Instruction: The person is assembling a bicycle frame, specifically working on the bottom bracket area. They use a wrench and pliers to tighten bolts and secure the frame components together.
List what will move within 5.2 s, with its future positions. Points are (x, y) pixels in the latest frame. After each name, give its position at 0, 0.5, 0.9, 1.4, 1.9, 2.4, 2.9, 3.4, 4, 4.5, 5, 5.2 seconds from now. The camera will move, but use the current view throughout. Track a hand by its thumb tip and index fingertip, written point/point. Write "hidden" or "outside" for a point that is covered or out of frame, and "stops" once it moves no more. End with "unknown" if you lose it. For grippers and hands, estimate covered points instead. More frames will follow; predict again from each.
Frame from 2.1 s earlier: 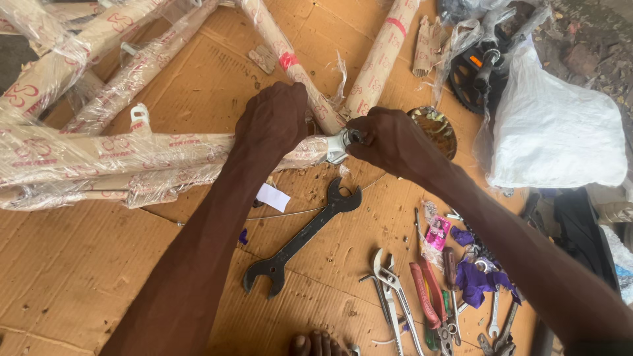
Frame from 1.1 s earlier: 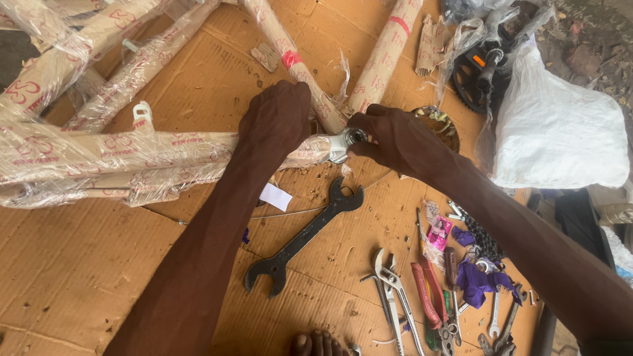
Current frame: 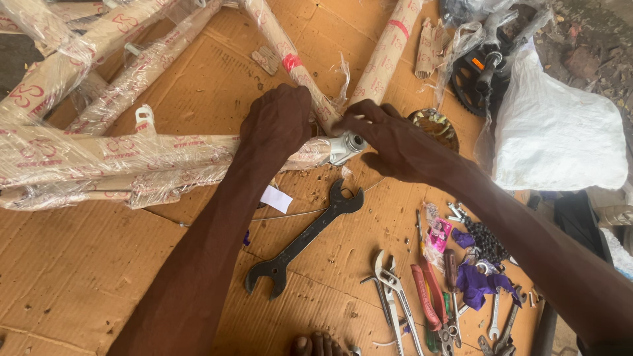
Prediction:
paper-wrapped bicycle frame: (226, 150) (225, 149) (223, 148) (221, 148) (221, 147) (220, 149) (219, 148) (217, 148) (217, 147) (215, 146) stops
right hand: (360, 163)/(334, 127) (366, 149)/(341, 137) (352, 151)/(343, 122) (344, 152)/(353, 132) (352, 152)/(362, 133) (349, 147)/(331, 132) (352, 149)/(340, 135) (349, 149)/(344, 140) (348, 142)/(329, 127) (356, 139)/(330, 132) (350, 151)/(340, 139) (341, 142)/(357, 126)

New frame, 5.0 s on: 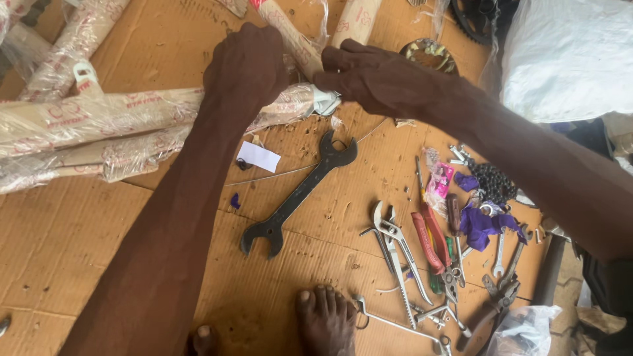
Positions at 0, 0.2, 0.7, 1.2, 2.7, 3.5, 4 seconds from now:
paper-wrapped bicycle frame: (190, 106) (189, 107) (186, 108) (182, 109) (180, 108) (174, 106) (172, 104)
right hand: (339, 99)/(327, 87) (330, 91)/(346, 71) (330, 94)/(331, 76) (319, 92)/(322, 54) (327, 96)/(341, 76) (329, 94)/(319, 82) (321, 91)/(324, 73)

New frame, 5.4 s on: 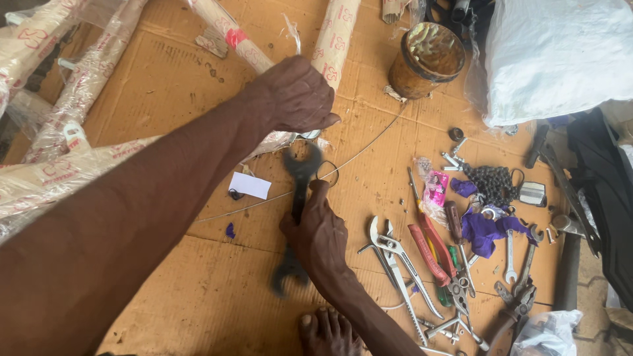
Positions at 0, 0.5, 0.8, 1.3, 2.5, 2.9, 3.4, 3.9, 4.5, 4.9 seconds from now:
large black double-ended wrench: (297, 218) (339, 226) (358, 211) (381, 176) (388, 109) (322, 69) (317, 72) (370, 168) (379, 139) (295, 77)
paper-wrapped bicycle frame: (183, 148) (180, 144) (185, 144) (184, 148) (183, 149) (181, 160) (179, 150) (168, 155) (170, 161) (174, 160)
left hand: (331, 119)/(292, 104) (336, 111)/(298, 109) (335, 110)/(296, 108) (307, 138)/(289, 118) (311, 140)/(294, 112) (270, 93)/(271, 100) (275, 58)/(266, 68) (296, 114)/(315, 99) (316, 94)/(309, 109) (287, 75)/(273, 109)
right hand: (289, 215)/(312, 190) (329, 211)/(331, 203) (345, 189)/(340, 187) (359, 154)/(350, 153) (343, 181)/(347, 174) (322, 329)/(327, 328) (320, 334)/(322, 324) (359, 154)/(358, 163) (366, 147)/(365, 152) (365, 85)/(367, 89)

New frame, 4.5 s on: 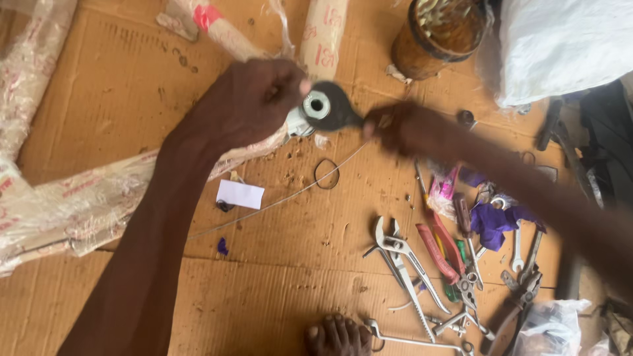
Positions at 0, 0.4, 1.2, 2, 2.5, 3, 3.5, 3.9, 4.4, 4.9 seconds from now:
large black double-ended wrench: (381, 129) (282, 59) (359, 176) (279, 54) (404, 102) (374, 155) (309, 66) (325, 8) (360, 170) (367, 57)
paper-wrapped bicycle frame: (143, 171) (147, 174) (146, 163) (159, 172) (147, 160) (144, 168) (153, 172) (154, 167) (146, 162) (154, 172)
left hand: (309, 82)/(301, 96) (272, 61)/(259, 102) (290, 100)/(298, 90) (295, 102)/(277, 124) (295, 89)/(297, 89) (287, 98)/(299, 97) (311, 77)/(276, 123) (290, 88)/(271, 110) (289, 98)/(300, 89) (302, 111)/(294, 116)
right hand: (366, 136)/(364, 140) (363, 64)/(365, 68) (341, 145)/(344, 160) (341, 92)/(352, 91) (343, 143)/(352, 151) (349, 130)/(351, 149) (353, 64)/(366, 60) (357, 88)/(372, 84) (341, 140)/(338, 148) (339, 86)/(341, 85)

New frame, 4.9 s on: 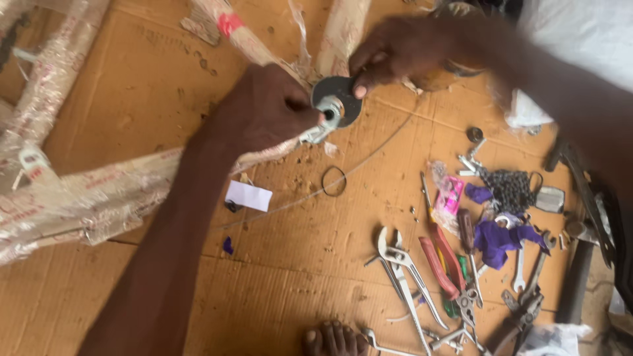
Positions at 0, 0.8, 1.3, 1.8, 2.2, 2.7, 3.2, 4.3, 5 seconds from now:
large black double-ended wrench: (381, 69) (353, 200) (274, 191) (274, 189) (364, 186) (364, 66) (420, 108) (264, 185) (389, 92)
paper-wrapped bicycle frame: (167, 168) (168, 155) (173, 152) (176, 156) (163, 157) (170, 175) (175, 163) (174, 161) (175, 179)
left hand: (314, 118)/(306, 122) (311, 112)/(288, 117) (286, 106)/(266, 126) (296, 116)/(248, 144) (282, 159)/(244, 142) (283, 166)/(260, 154) (293, 140)/(257, 127) (282, 115)/(246, 138) (293, 158)/(259, 152)
right hand: (351, 96)/(353, 95) (355, 162)/(354, 150) (306, 140)/(293, 144) (304, 132)/(299, 142) (343, 138)/(354, 155) (347, 101)/(367, 99) (391, 82)/(388, 106) (297, 135)/(287, 144) (342, 114)/(378, 120)

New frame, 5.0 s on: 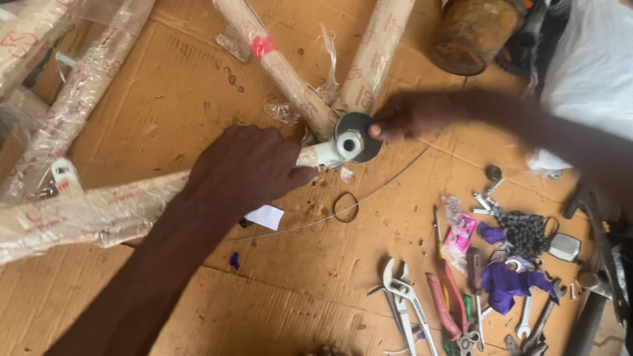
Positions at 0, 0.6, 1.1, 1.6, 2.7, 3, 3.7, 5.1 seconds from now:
large black double-ended wrench: (410, 121) (428, 138) (322, 231) (318, 221) (393, 195) (363, 230) (347, 216) (373, 215)
paper-wrapped bicycle frame: (191, 187) (189, 174) (197, 165) (193, 169) (188, 173) (193, 161) (188, 153) (192, 170)
silver threaded bottom bracket cup: (349, 143) (345, 136) (345, 129) (344, 132) (344, 134) (344, 125) (344, 125) (345, 134)
left hand: (307, 177)/(275, 167) (314, 141)/(269, 156) (327, 125)/(270, 158) (324, 151)/(278, 146) (308, 174)/(283, 141) (315, 157)/(280, 132) (310, 158)/(279, 142) (305, 172)/(275, 161)
right hand: (361, 137)/(395, 146) (399, 105)/(390, 132) (326, 179)/(314, 189) (333, 161)/(315, 181) (376, 149)/(362, 193) (354, 201)/(353, 194) (347, 163)/(336, 176) (357, 160)/(365, 193)

